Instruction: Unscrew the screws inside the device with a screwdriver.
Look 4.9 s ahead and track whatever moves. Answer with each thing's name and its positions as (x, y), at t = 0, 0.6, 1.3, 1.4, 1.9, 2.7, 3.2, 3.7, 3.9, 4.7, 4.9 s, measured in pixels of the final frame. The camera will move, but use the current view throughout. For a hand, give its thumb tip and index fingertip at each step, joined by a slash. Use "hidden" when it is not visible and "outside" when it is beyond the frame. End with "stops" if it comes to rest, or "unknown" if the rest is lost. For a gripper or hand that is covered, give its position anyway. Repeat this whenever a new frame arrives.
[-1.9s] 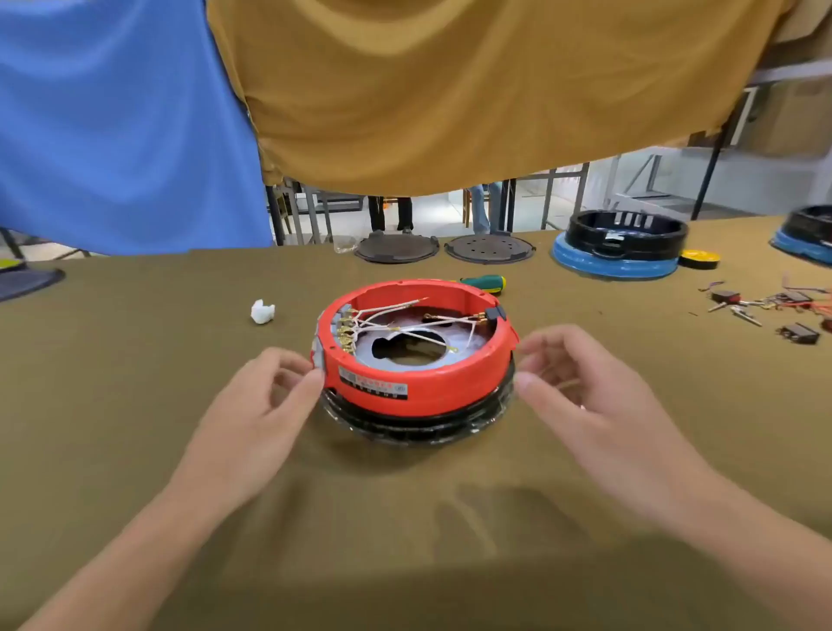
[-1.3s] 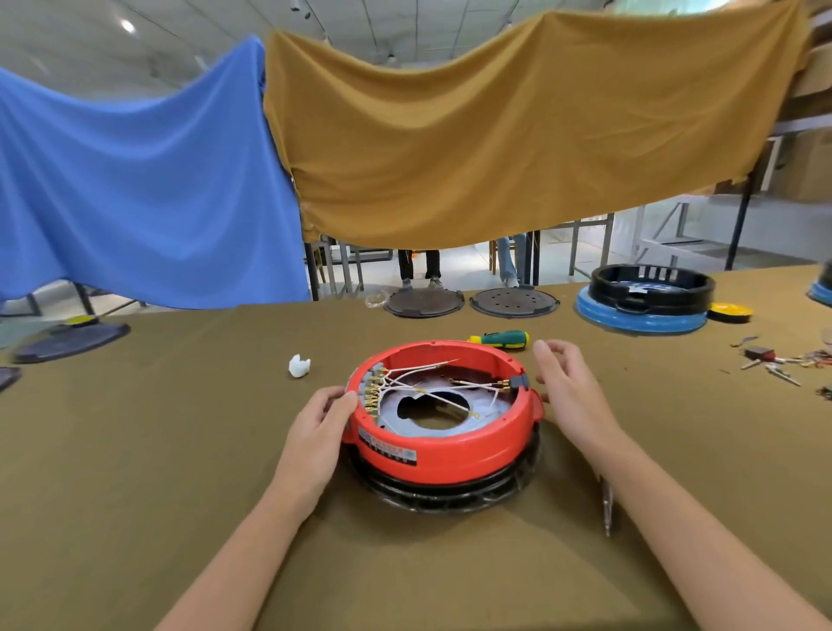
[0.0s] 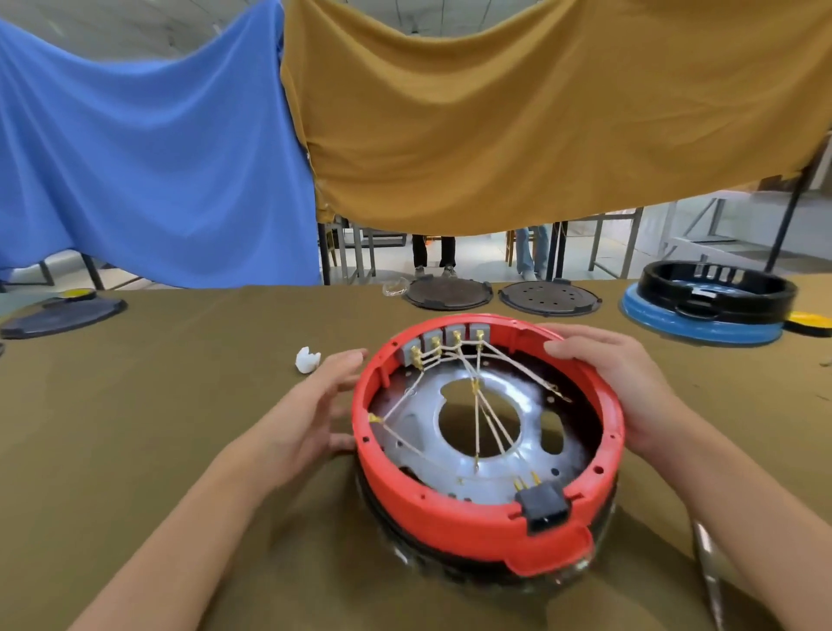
round red and black appliance base: (486, 445) (451, 379) (445, 373) (447, 374) (449, 363) (436, 419) (445, 430) (454, 446) (450, 442) (443, 469) (453, 470)
slim silver screwdriver: (707, 570) (707, 570) (707, 570) (707, 570) (707, 570) (707, 570) (707, 570) (707, 570) (707, 580) (572, 328) (561, 333)
left hand: (368, 356)/(384, 351) (349, 370)/(372, 382) (345, 351)/(362, 359) (347, 349)/(365, 357) (344, 351)/(356, 335) (354, 373)/(359, 403) (350, 380)/(370, 403) (392, 432)/(362, 413) (405, 429)/(342, 416) (336, 431)/(376, 414) (351, 409)/(356, 388)
right hand: (546, 355)/(531, 332) (568, 320)/(535, 279) (551, 334)/(526, 301) (555, 333)/(527, 304) (555, 349)/(540, 304) (541, 352)/(517, 383) (547, 363)/(523, 391) (674, 470)/(740, 517) (671, 536)/(723, 572) (531, 343)/(535, 348) (521, 350)/(523, 360)

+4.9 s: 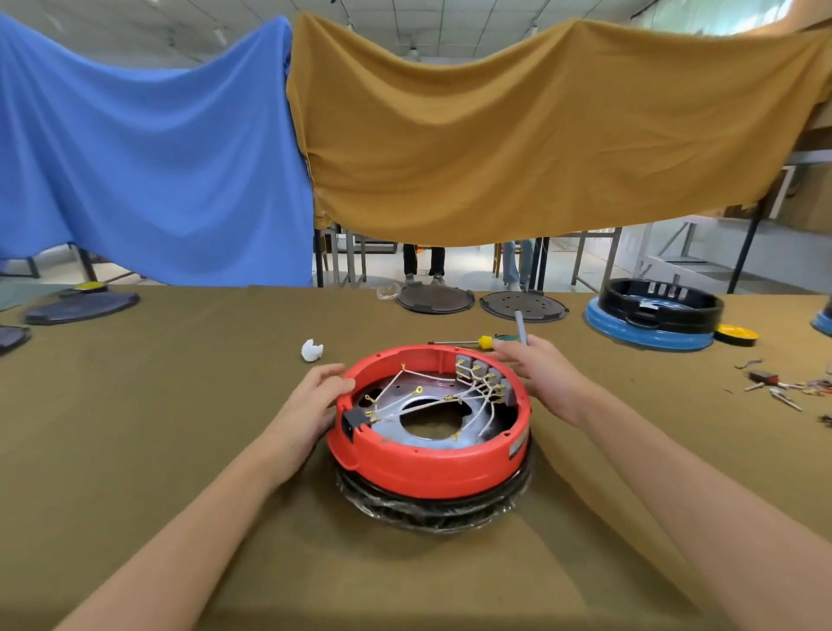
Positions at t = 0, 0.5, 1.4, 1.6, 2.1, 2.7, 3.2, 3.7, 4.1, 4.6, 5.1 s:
round red and black appliance base: (433, 435) (448, 446) (457, 490) (441, 501) (420, 479) (410, 467) stops
slim silver screwdriver: (521, 330) (545, 354) (542, 356) (532, 360) (513, 325) (499, 347) (489, 358) stops
white wire with brass terminals: hidden hidden (440, 425) (440, 425) (440, 425) (454, 417) (460, 447) (454, 441) (449, 442) stops
left hand: (353, 384)/(357, 369) (384, 434)/(369, 408) (405, 382)/(419, 389) (411, 375)/(404, 398) (384, 357)/(379, 360) (442, 369)/(432, 372) (454, 385)/(449, 386) (444, 379)/(447, 389) stops
right hand: (490, 343)/(492, 352) (512, 378)/(523, 378) (507, 383)/(532, 385) (500, 382)/(529, 387) (497, 330)/(489, 359) (482, 347)/(486, 349) (482, 347)/(479, 358) (480, 354)/(477, 363) (476, 358)/(470, 365) (479, 356)/(473, 362) (475, 362)/(468, 364)

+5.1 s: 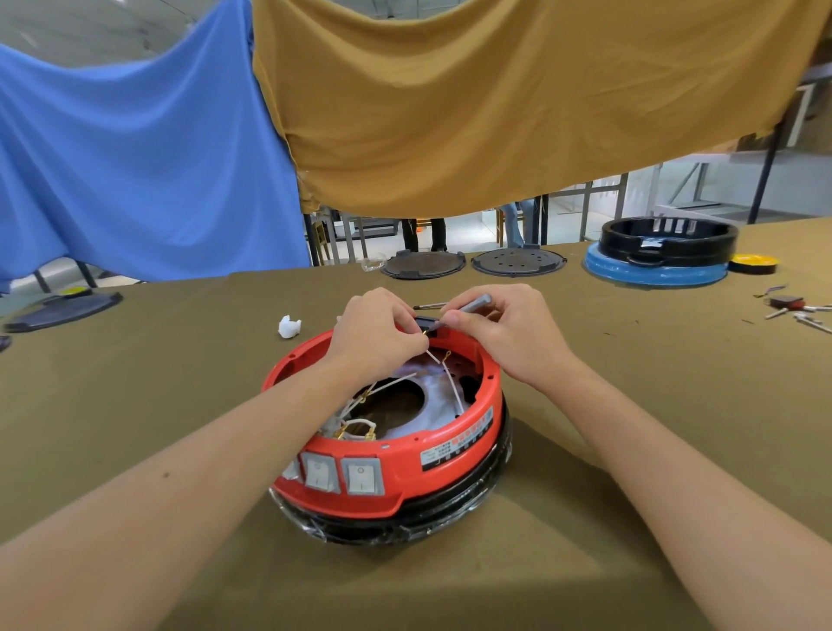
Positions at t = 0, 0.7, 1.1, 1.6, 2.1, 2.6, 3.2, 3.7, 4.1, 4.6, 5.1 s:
slim silver screwdriver: (460, 312) (461, 310) (461, 308) (464, 309) (462, 311) (461, 310) (462, 309) (463, 311) (492, 278) (474, 284) (554, 298)
white wire with brass terminals: (368, 389) (367, 389) (365, 387) (365, 388) (366, 388) (366, 387) (365, 386) (365, 388) (409, 301) (407, 306) (503, 317)
left hand: (420, 333)/(426, 343) (421, 332)/(426, 340) (422, 332)/(428, 340) (418, 333)/(425, 342) (418, 333)/(425, 343) (418, 331)/(424, 341) (417, 331)/(424, 338) (416, 337)/(419, 346) (414, 303)/(416, 309) (440, 306)/(440, 304) (361, 326)/(367, 320)
right hand: (448, 312)/(441, 316) (450, 312)/(442, 315) (457, 304)/(446, 309) (456, 309)/(448, 312) (455, 309)/(447, 313) (454, 306)/(445, 313) (457, 304)/(447, 312) (457, 305)/(445, 314) (487, 271)/(471, 277) (441, 300)/(458, 293) (525, 304)/(534, 290)

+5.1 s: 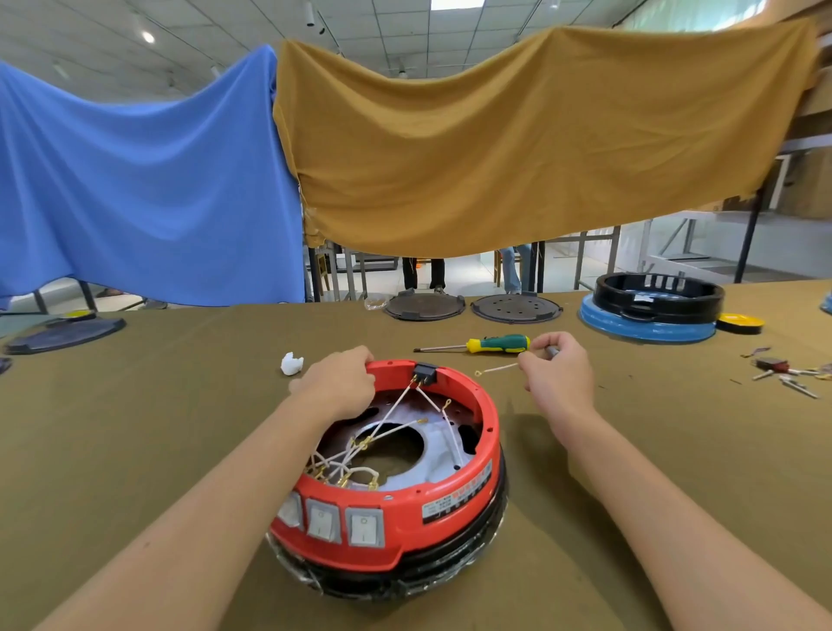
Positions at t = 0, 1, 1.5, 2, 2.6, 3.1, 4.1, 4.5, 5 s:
round red and black appliance base: (387, 477) (366, 490) stops
slim silver screwdriver: (551, 351) (491, 334) (457, 366) (451, 371) (450, 369) (456, 365) (455, 365) (451, 371) (466, 356)
white wire with brass terminals: (502, 368) (480, 402) stops
white wire with brass terminals: (391, 410) (391, 410) (381, 425) stops
left hand: (364, 370)/(371, 363) (350, 374)/(378, 371) (423, 392)/(419, 404) (425, 392)/(420, 401) (426, 394)/(421, 404) stops
right hand: (523, 356)/(532, 343) (489, 320)/(475, 336) (453, 344)/(450, 363) (435, 355)/(436, 370) (439, 353)/(437, 368) (452, 346)/(447, 365) (450, 348)/(447, 365) (438, 361)/(435, 372) (469, 337)/(460, 356)

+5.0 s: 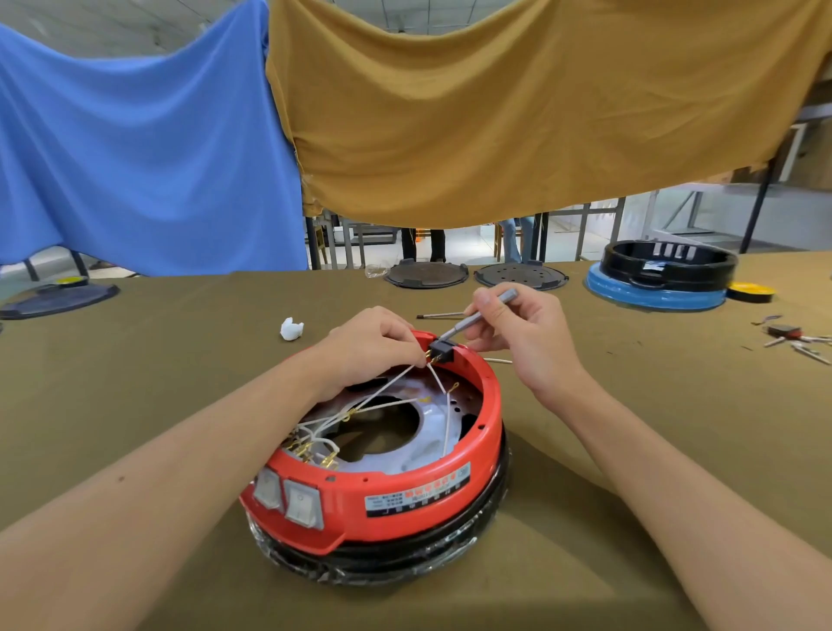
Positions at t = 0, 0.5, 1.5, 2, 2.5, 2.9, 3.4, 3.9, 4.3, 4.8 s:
slim silver screwdriver: (476, 316) (461, 328) (468, 325) (467, 326) (466, 327) (470, 324) (506, 287) (485, 288) (526, 284) (563, 320)
white wire with brass terminals: (387, 385) (387, 384) (387, 384) (387, 385) (386, 385) (387, 381) (397, 318) (433, 289) (481, 283) (514, 363)
left hand: (429, 360)/(424, 371) (429, 358)/(422, 370) (427, 360)/(422, 370) (425, 361)/(418, 371) (426, 360)/(421, 371) (427, 353)/(423, 363) (405, 274)/(417, 282) (402, 278)/(403, 280) (406, 302)/(412, 289) (370, 336)/(395, 330)
right hand: (479, 296)/(469, 316) (453, 315)/(448, 329) (467, 306)/(460, 325) (467, 309)/(458, 328) (463, 309)/(458, 327) (472, 300)/(462, 323) (523, 265)/(499, 281) (465, 298)/(470, 285) (496, 299)/(509, 281) (544, 328)/(544, 313)

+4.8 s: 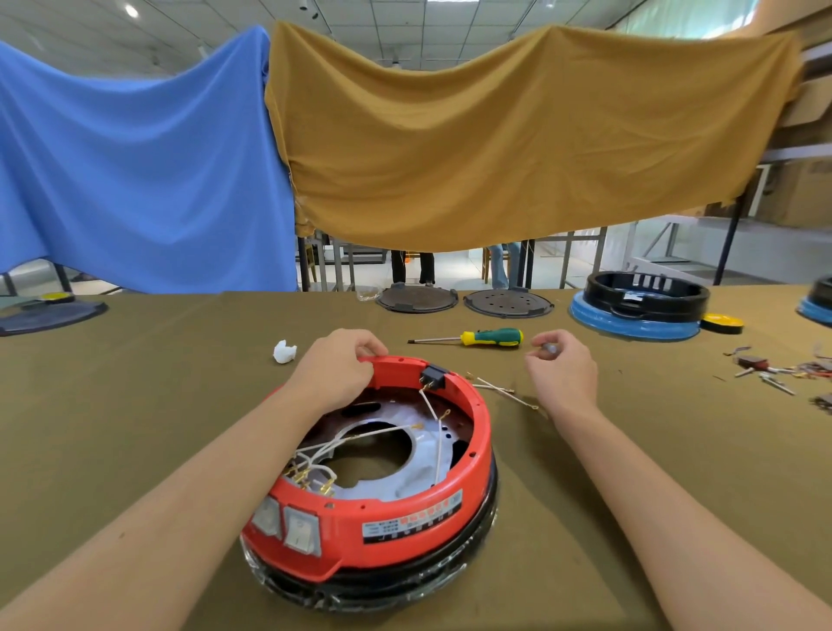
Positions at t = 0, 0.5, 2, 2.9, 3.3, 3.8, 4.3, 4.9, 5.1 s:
round red and black appliance base: (369, 480) (367, 476) (410, 484) (407, 477) (405, 476) (401, 483) (399, 480) (404, 472) (402, 473)
slim silver screwdriver: (549, 349) (522, 356) (464, 343) (468, 350) (457, 346) (473, 345) (429, 313) (404, 329) (400, 332)
left hand: (364, 362)/(389, 356) (315, 375)/(330, 353) (308, 409)/(339, 387) (341, 387)/(354, 371) (342, 381)/(359, 368) (346, 379)/(366, 368) (346, 375)/(342, 356) (378, 388)/(365, 369) (389, 386)/(369, 371)
right hand: (531, 356)/(530, 342) (495, 362)/(498, 350) (459, 369)/(449, 344) (461, 377)/(452, 351) (452, 376)/(444, 349) (464, 356)/(454, 342) (429, 302)/(419, 315) (394, 315)/(395, 335) (389, 319)/(391, 335)

